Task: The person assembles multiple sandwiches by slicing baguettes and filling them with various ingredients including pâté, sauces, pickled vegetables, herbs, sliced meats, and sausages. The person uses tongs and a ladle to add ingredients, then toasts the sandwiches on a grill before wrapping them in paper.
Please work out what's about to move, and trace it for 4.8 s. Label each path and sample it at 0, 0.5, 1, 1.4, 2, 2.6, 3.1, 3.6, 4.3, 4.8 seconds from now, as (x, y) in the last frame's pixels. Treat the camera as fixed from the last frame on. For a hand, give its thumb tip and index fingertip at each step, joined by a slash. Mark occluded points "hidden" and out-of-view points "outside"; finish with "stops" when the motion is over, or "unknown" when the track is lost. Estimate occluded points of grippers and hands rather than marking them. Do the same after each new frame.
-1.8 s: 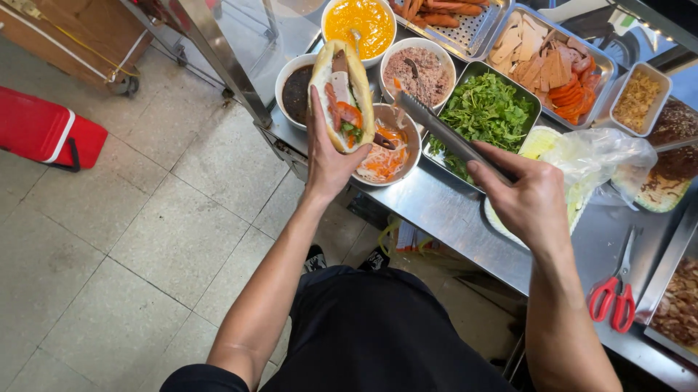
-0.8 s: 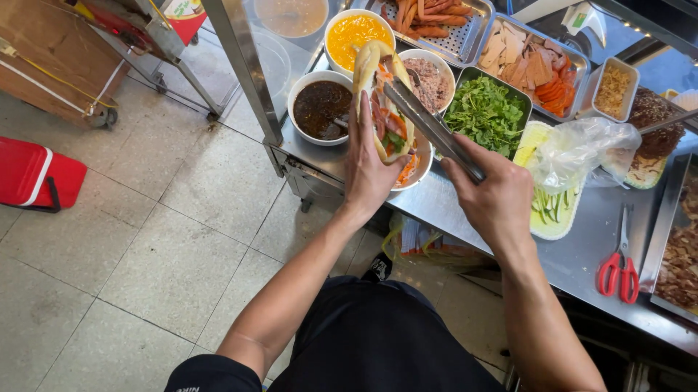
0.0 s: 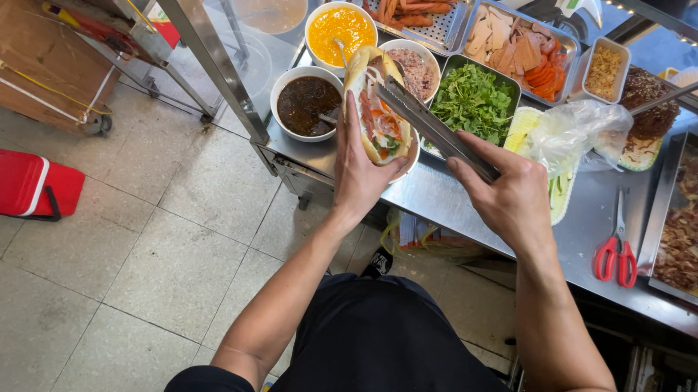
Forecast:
filled baguette sandwich: (377, 105) (368, 95) (367, 92) (311, 137) (297, 156) (304, 119) (327, 113) (332, 103) (305, 134) (506, 168)
metal tongs: (436, 128) (427, 142) (482, 125) (466, 152) stops
metal ladle with brown handle: (330, 119) (340, 123) (349, 127) (356, 130) (351, 89) (393, 80) (412, 103) (423, 87) (362, 128) (348, 159)
left hand: (407, 161)/(345, 92) (404, 151)/(331, 88) (399, 149)/(329, 86) (345, 185)/(273, 134) (333, 200)/(264, 153) (344, 158)/(270, 114) (364, 138)/(277, 87) (372, 163)/(289, 89) (340, 187)/(266, 126) (492, 235)/(474, 160)
right hand: (451, 165)/(462, 135) (435, 176)/(445, 143) (477, 151)/(499, 139) (388, 157)/(401, 130) (384, 94)/(382, 82) (460, 77)/(452, 74) (496, 117)/(485, 111) (506, 144)/(506, 119) (374, 147)/(377, 133) (512, 217)/(504, 184)

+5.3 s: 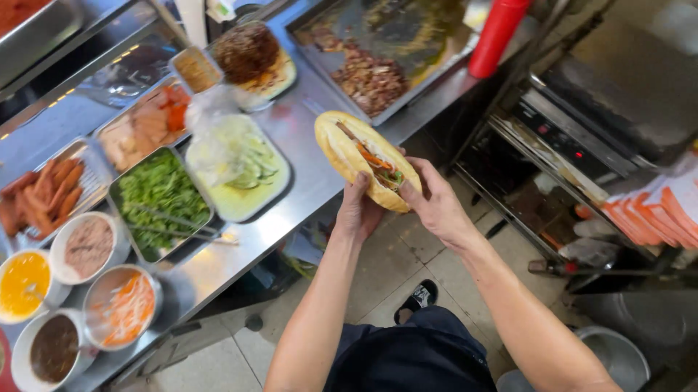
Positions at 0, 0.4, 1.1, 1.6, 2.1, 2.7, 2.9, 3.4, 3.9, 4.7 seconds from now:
filled baguette sandwich: (368, 160) (527, 113) (620, 108) (688, 44) (641, 65) hidden hidden hidden hidden hidden
sandwich press grill lid: (627, 93) (627, 93) (661, 44) outside (677, 33) (617, 54) (630, 77) stops
clear plastic bag: (218, 136) (218, 136) (218, 136) (218, 136) (218, 136) (218, 136) (218, 136) (218, 136) (218, 136) (189, 141)
left hand: (362, 177)/(382, 148) (540, 129)/(532, 120) (579, 65)/(589, 48) outside (631, 1)/outside (565, 70)/(567, 51) (574, 75)/(577, 49) (383, 131)/(371, 119) (284, 153)/(284, 139) (163, 180)/(154, 168)
right hand: (398, 185)/(400, 161) (527, 162)/(556, 136) (604, 136)/(619, 136) (664, 61)/(674, 70) (649, 63)/(643, 76) (592, 93)/(587, 98) (564, 102)/(560, 104) (389, 146)/(385, 146) (305, 142)/(287, 141) (225, 145)/(224, 112)

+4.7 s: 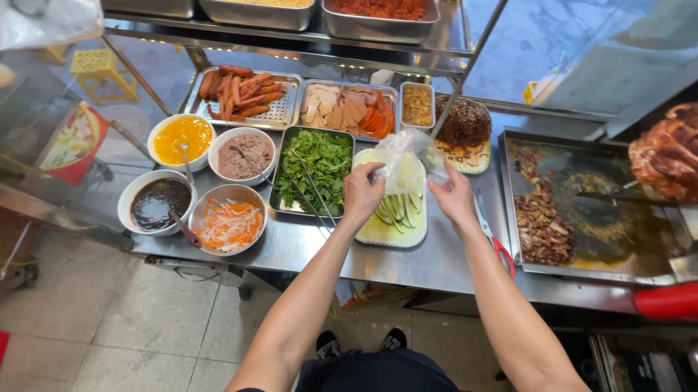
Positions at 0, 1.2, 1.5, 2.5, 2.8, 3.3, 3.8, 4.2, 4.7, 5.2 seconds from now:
clear plastic bag: (408, 160) (389, 168) (381, 184) (399, 122) stops
left hand: (382, 176)/(382, 163) (392, 211)/(393, 200) (401, 238)/(402, 210) (350, 227)/(359, 221) (450, 250)/(462, 247) outside outside outside outside outside
right hand: (429, 185)/(448, 162) (422, 181)/(414, 180) (410, 204)/(407, 198) (422, 219)/(419, 211) (508, 272)/(499, 263) outside outside outside outside outside

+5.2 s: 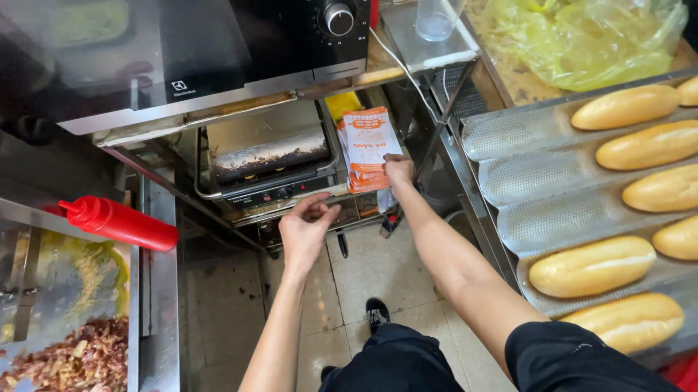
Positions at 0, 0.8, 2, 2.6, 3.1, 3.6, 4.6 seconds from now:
white and orange paper sandwich bag: (372, 142) (377, 155) outside outside outside outside outside
left hand: (335, 209)/(328, 195) (335, 209)/(331, 197) outside outside unknown
right hand: (384, 153)/(383, 158) (391, 170)/(393, 174) outside outside outside outside outside

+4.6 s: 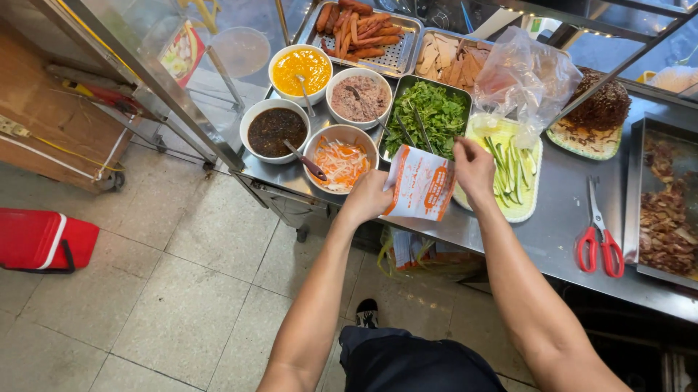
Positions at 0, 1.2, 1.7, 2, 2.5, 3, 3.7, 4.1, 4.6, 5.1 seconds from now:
metal tongs: (419, 138) outside outside outside outside outside outside outside outside outside
white and orange paper sandwich bag: (420, 184) outside outside outside outside outside outside outside outside outside
left hand: (402, 185)/(394, 185) outside outside outside outside outside outside outside outside outside
right hand: (455, 143)/(456, 138) outside outside outside outside outside outside outside outside outside

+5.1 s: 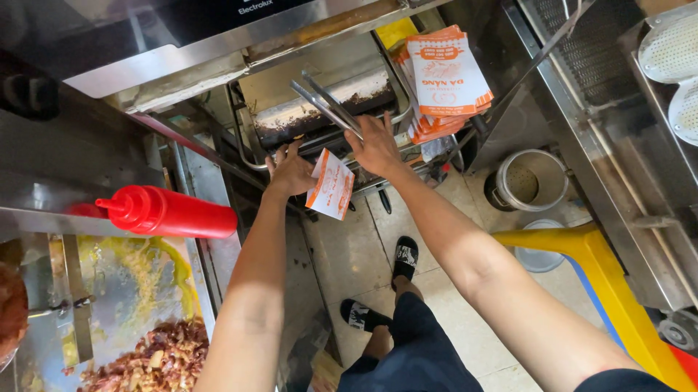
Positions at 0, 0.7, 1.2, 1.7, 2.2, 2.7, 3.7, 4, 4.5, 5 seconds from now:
metal tongs: (330, 109) (335, 105) (334, 106) (332, 104) (332, 103) (325, 103) (338, 101) (347, 153) (362, 168) (363, 108)
sandwich press grill lid: (320, 96) (320, 95) (320, 95) (319, 94) (320, 91) (314, 89) (312, 96) (325, 86) (331, 83) (325, 57)
white and orange paper sandwich bag: (330, 185) (331, 184) (327, 183) (323, 178) (323, 177) (317, 175) (309, 184) (305, 178) (300, 161) (267, 94)
left hand: (323, 186)/(314, 181) (325, 183)/(315, 177) (325, 182)/(317, 175) (324, 176)/(313, 170) (322, 176)/(313, 170) (317, 175)/(310, 169) (304, 185)/(298, 176) (298, 180)/(290, 168) (286, 156)/(280, 145) (250, 93)/(236, 71)
right hand: (347, 132)/(356, 122) (350, 128)/(356, 123) (351, 128)/(357, 122) (349, 127)/(355, 122) (348, 127)/(354, 120) (342, 127)/(350, 117) (360, 134)/(358, 129) (370, 180)/(366, 166) (382, 181)/(377, 182) (371, 121)/(371, 123)

